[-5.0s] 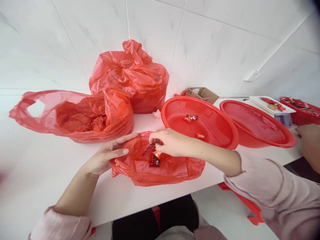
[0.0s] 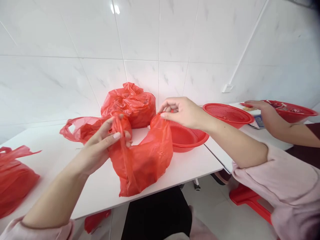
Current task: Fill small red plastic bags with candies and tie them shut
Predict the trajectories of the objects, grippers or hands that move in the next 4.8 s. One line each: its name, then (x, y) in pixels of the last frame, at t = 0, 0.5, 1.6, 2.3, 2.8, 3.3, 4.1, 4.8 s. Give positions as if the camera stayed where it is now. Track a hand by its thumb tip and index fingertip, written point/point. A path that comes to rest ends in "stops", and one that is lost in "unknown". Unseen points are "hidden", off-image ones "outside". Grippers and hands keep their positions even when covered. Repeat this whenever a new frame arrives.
small red plastic bag: (142, 159) (144, 163) (142, 165) (148, 177) (145, 161) (146, 162) (150, 158) (146, 168)
left hand: (122, 132)/(124, 117) (145, 127)/(146, 134) (136, 141)/(143, 136) (149, 147)/(153, 151) (145, 138)/(143, 153) (138, 143)/(143, 148) (147, 151)/(148, 150) (145, 156)/(137, 152)
right hand: (162, 116)/(160, 115) (147, 131)/(139, 125) (154, 138)/(154, 146) (144, 133)/(145, 138) unknown

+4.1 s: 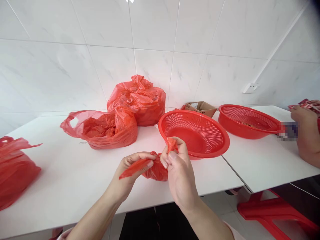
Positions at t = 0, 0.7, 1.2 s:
small red plastic bag: (156, 168) (150, 179) (145, 183)
left hand: (153, 161)/(154, 159) (150, 166)/(141, 161) (146, 167)/(150, 165)
right hand: (167, 150)/(169, 145) (150, 172)/(152, 170) (151, 167)/(152, 166)

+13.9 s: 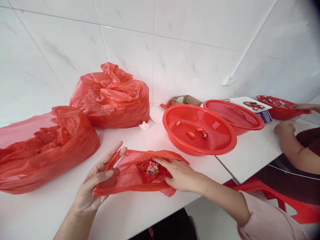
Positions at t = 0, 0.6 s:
right hand: (168, 178)/(154, 159) (161, 169)/(149, 154)

